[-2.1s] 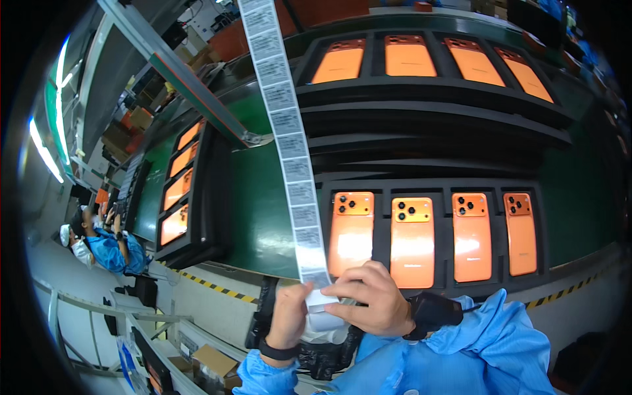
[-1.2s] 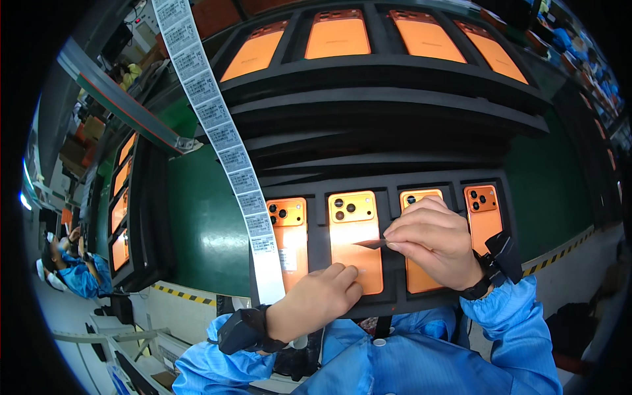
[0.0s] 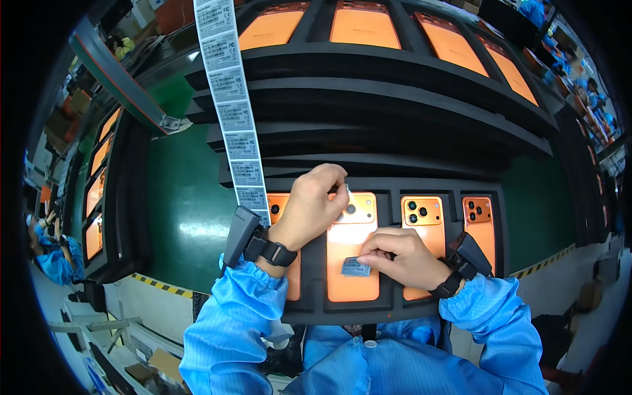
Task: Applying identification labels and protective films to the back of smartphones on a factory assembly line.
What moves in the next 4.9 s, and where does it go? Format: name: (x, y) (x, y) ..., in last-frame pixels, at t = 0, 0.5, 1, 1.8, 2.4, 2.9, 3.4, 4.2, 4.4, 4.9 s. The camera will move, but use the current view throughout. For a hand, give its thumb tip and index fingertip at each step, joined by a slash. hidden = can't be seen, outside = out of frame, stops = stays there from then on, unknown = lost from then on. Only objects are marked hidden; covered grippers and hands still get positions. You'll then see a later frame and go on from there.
long white label strip: (238, 128) (238, 128) (238, 128) (238, 128) (236, 147) (251, 133) (219, 140) (237, 133) (256, 113) (256, 113)
small printed label: hidden hidden hidden hidden hidden (273, 273) (265, 291) (325, 313) (393, 289) (460, 261)
right hand: (361, 260)/(365, 256) (358, 259)/(361, 254) (358, 260)/(362, 255) (360, 270)/(360, 257) (356, 289)/(335, 261) (304, 279)/(298, 266) (282, 306)/(273, 286) (341, 324)/(343, 317) (406, 295)/(414, 284) (471, 259)/(480, 251)

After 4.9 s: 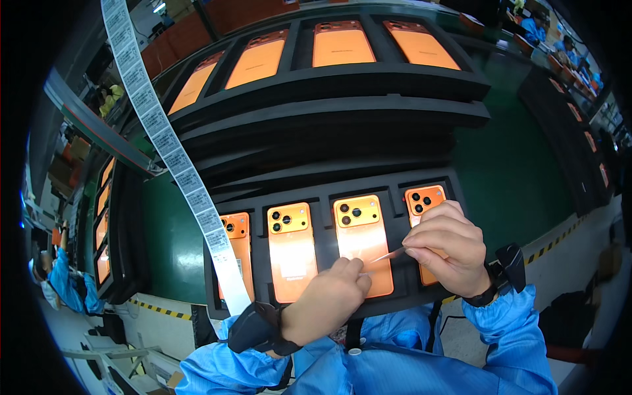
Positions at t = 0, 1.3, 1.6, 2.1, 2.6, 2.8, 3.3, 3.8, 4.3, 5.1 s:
long white label strip: (182, 168) (182, 168) (182, 168) (182, 168) (182, 168) (182, 168) (182, 168) (182, 168) (192, 159) (178, 163)
small printed label: (389, 256) (368, 261) (366, 260) (368, 258) (368, 259) (366, 260) (367, 257) stops
small printed label: hidden hidden hidden hidden hidden hidden hidden hidden (235, 278) (246, 320)
left hand: (358, 301)/(359, 284) (344, 196)/(341, 193) (343, 197)/(340, 194) (342, 196)/(340, 193) (342, 197)/(340, 195) (342, 197)/(340, 195) (344, 196)/(343, 192) (244, 244)/(231, 217) (230, 254)/(234, 253) (216, 266)/(229, 286)
right hand: (405, 253)/(410, 242) (373, 256)/(376, 250) (371, 253)/(375, 249) (371, 251)/(374, 248) (370, 253)/(373, 249) (370, 253)/(373, 249) (361, 258)/(347, 206) (378, 294)/(361, 276) (259, 278)/(250, 264) (269, 318)/(256, 311)

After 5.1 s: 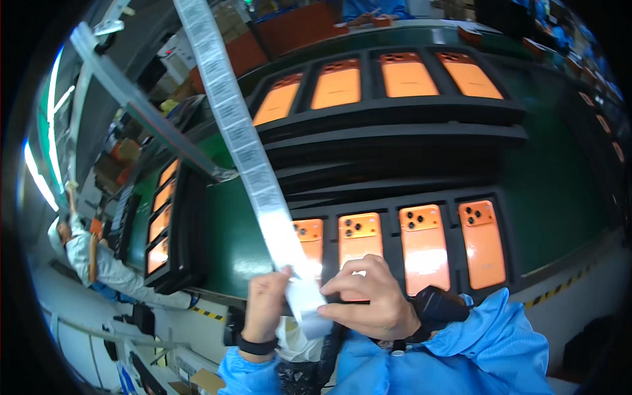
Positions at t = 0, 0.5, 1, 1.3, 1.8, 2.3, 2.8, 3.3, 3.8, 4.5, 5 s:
black foam tray of four orange phones: (372, 81) (372, 81) (372, 81) (372, 81) (372, 81) (372, 81) (372, 81) (372, 81) (372, 81) (372, 81) (364, 92)
small printed label: (314, 312) (504, 240) (484, 243) (481, 241) (487, 247) (477, 253) (477, 254) (477, 254) (476, 250) stops
left hand: (281, 268)/(291, 287) (459, 287)/(463, 264) (463, 294)/(462, 283) (460, 295)/(461, 287) (463, 238)/(466, 231) (446, 202)/(448, 197) (447, 200)/(448, 196) (447, 199)/(448, 197) (447, 202)/(450, 198) (467, 251)/(463, 244) (263, 222)/(244, 224)
right hand: (334, 312)/(325, 303) (509, 242)/(514, 232) (492, 243)/(494, 238) (488, 242)/(490, 237) (490, 246)/(492, 240) (473, 252)/(478, 249) unknown

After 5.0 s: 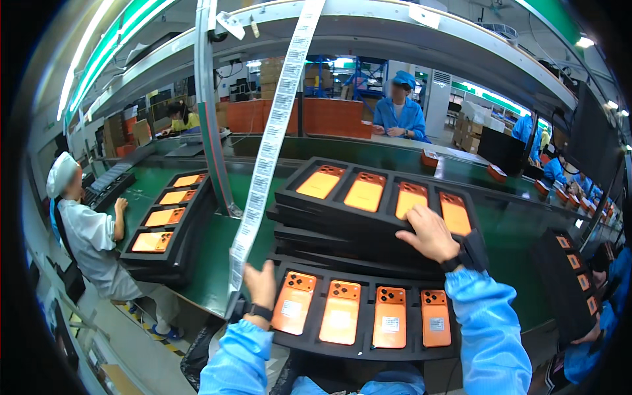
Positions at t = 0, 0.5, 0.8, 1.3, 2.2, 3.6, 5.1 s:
long white label strip: (271, 148) (271, 148) (271, 148) (271, 148) (271, 148) (256, 241) (276, 226)
black foam tray of four orange phones: (389, 199) (365, 322) (365, 313) (368, 313) (380, 320) (370, 318) (370, 318)
small printed label: hidden hidden hidden hidden hidden (249, 341) (308, 313)
left hand: (268, 263)/(250, 257) (210, 285)/(177, 272) (258, 318)/(251, 295) (253, 319)/(257, 296) (264, 340)/(261, 309) (245, 342)/(257, 350) (238, 325)/(233, 310)
right hand: (401, 238)/(409, 224) (384, 377)/(385, 362) (384, 364)/(389, 351) (465, 333)/(468, 319) (473, 336)/(477, 315) (260, 351)/(255, 341) (319, 320)/(317, 308)

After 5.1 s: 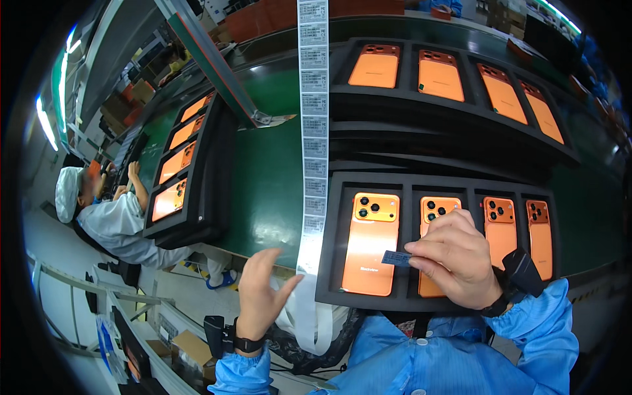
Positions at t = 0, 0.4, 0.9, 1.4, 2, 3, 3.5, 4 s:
small printed label: (397, 259) (387, 252) (379, 236) (382, 229) (376, 253) (377, 251) (376, 248) (377, 246)
left hand: (297, 274)/(287, 258) (345, 291)/(352, 274) (338, 291)/(343, 281) (336, 276)/(347, 267) (362, 181)/(358, 177) (361, 181)/(357, 179) (360, 180)/(356, 178) (357, 211)/(355, 208)
right hand: (412, 266)/(410, 252) (401, 246)/(403, 239) (392, 235)/(390, 230) (394, 228)/(392, 222) (382, 251)/(388, 247) (382, 247)/(387, 246) (385, 246)/(381, 237) (417, 244)/(403, 227)

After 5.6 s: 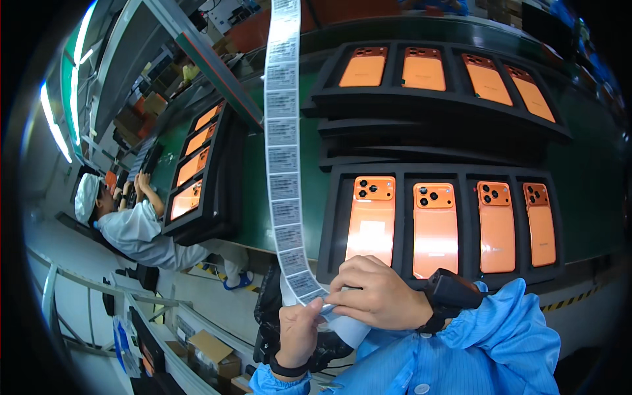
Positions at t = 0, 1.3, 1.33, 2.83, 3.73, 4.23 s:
long white label strip: (282, 168) (294, 217) (295, 212) (328, 122) stops
small printed label: (325, 309) (343, 319) (347, 315) (451, 233) (456, 235) (432, 245)
left hand: (312, 300)/(329, 305) (309, 296)/(329, 307) (306, 291)/(328, 301) (416, 276)/(417, 269) (427, 214)/(429, 206) (425, 179)/(422, 174)
right hand: (337, 315)/(334, 302) (357, 329)/(352, 325) (360, 330)/(355, 326) (466, 232)/(466, 223) (462, 227)/(461, 224) (436, 237)/(441, 235)

